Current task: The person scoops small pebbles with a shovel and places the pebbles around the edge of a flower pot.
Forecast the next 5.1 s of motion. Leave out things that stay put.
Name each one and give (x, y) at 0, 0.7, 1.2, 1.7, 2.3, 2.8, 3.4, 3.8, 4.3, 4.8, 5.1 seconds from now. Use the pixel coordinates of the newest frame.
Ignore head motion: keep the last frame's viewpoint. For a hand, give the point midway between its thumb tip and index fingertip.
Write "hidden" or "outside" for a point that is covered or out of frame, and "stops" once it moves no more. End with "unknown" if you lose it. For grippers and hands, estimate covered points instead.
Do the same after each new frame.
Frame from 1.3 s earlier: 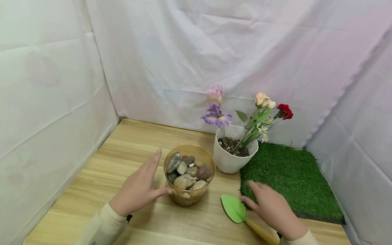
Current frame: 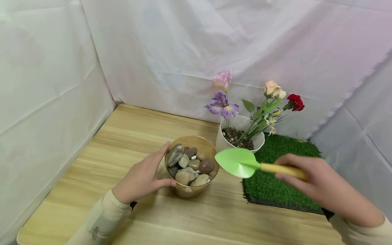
green shovel with wooden handle: (239, 163) (200, 143) (202, 147) (202, 149) (204, 150) (204, 155) (200, 154) (197, 145) (183, 139) (186, 146) (195, 152)
large gray-brown streaked stone: (175, 155) (175, 155) (175, 155) (175, 155) (176, 155) (175, 154) (176, 151) (176, 153) (176, 153) (181, 158) (196, 161)
smooth tan oval pebble: (194, 164) (194, 164) (194, 164) (194, 164) (192, 165) (198, 156) (195, 148) (194, 165) stops
reddish-brown rounded stone: (206, 166) (206, 166) (206, 166) (206, 166) (206, 165) (203, 174) (204, 162) stops
right hand: (275, 175) (219, 149) (205, 144) (206, 138) (212, 136) (222, 139) (225, 141) (224, 138) (209, 140) (208, 148) (220, 152)

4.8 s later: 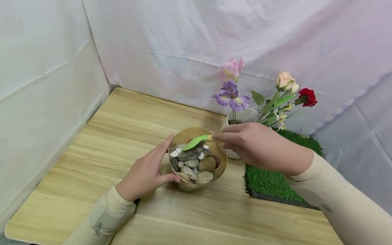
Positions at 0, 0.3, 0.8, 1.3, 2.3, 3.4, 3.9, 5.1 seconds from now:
green shovel with wooden handle: (196, 142) (206, 150) (202, 144) (178, 152) (197, 154) (196, 134) (191, 138) (201, 132)
large gray-brown streaked stone: (189, 154) (205, 159) (204, 154) (204, 154) (205, 157) (205, 151) stops
right hand: (219, 145) (233, 151) (231, 145) (202, 148) (220, 155) (226, 136) (214, 141) (228, 139)

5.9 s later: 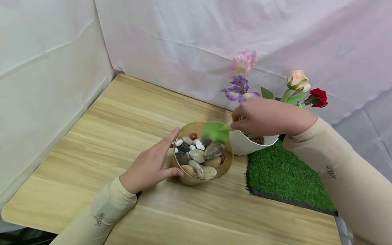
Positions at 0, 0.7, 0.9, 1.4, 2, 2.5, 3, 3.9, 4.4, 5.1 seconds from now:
green shovel with wooden handle: (216, 132) (226, 150) (225, 152) (217, 152) (205, 153) (206, 154) (222, 143) (268, 125) (282, 128) (278, 128)
large gray-brown streaked stone: (214, 150) (206, 158) (206, 159) (200, 155) (187, 150) (188, 151) (204, 139) (252, 115) (269, 117) (265, 119)
right hand: (234, 131) (259, 141) (256, 142) (247, 149) (238, 154) (239, 154) (260, 145) (308, 138) (320, 144) (312, 141)

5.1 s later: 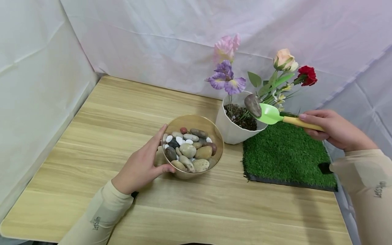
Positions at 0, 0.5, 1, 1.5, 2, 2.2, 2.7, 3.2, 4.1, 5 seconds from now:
green shovel with wooden handle: (268, 114) (262, 115) (257, 115) (262, 104) (217, 121) (202, 124) (193, 124) (196, 127) (200, 132) (208, 130)
large gray-brown streaked stone: (253, 105) (248, 107) (239, 117) (234, 122) stops
light gray mottled stone: (191, 137) (191, 137) (191, 137) (191, 137) (191, 137) (191, 137) (191, 137) (191, 137) (183, 132) (180, 130)
right hand: (303, 123) (297, 122) (290, 119) (302, 111) (257, 127) (231, 132) (220, 131) (201, 127) (217, 116) (237, 115)

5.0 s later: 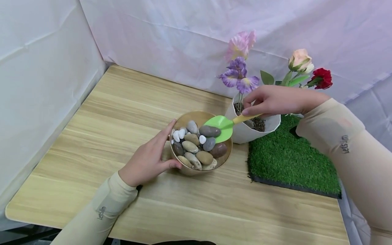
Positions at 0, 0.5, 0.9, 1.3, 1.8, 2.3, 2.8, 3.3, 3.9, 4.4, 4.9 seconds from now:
green shovel with wooden handle: (219, 129) (211, 125) (206, 120) (207, 120) (207, 122) (207, 123) (207, 123) (206, 123) (207, 124) (209, 126) (220, 122)
light gray mottled stone: (192, 127) (196, 128) (196, 128) (196, 128) (196, 128) (194, 125) (194, 126) (194, 126) (192, 128) (193, 127) (204, 121)
dark gray oblong pebble: (209, 131) (209, 143) stops
right hand: (250, 115) (248, 114) (237, 123) (231, 125) (231, 121) (235, 119) (236, 119) (236, 118) (241, 120) (243, 122) (260, 122)

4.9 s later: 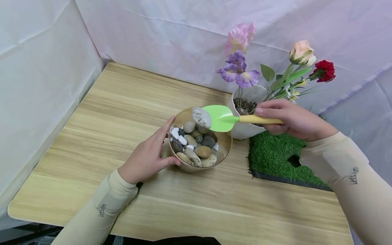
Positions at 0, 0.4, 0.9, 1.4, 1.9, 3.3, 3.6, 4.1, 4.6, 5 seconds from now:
green shovel with wooden handle: (219, 118) (236, 111) (270, 103) (279, 103) (278, 93) (214, 123) (211, 122) (221, 130) (220, 133) (219, 137)
light gray mottled stone: (202, 118) (220, 108) (255, 96) (265, 96) (252, 107) (252, 107) (252, 107) hidden hidden hidden
right hand: (260, 118) (279, 114) (315, 114) (320, 115) (312, 105) (242, 134) (234, 133) (233, 120) (238, 116) (245, 123)

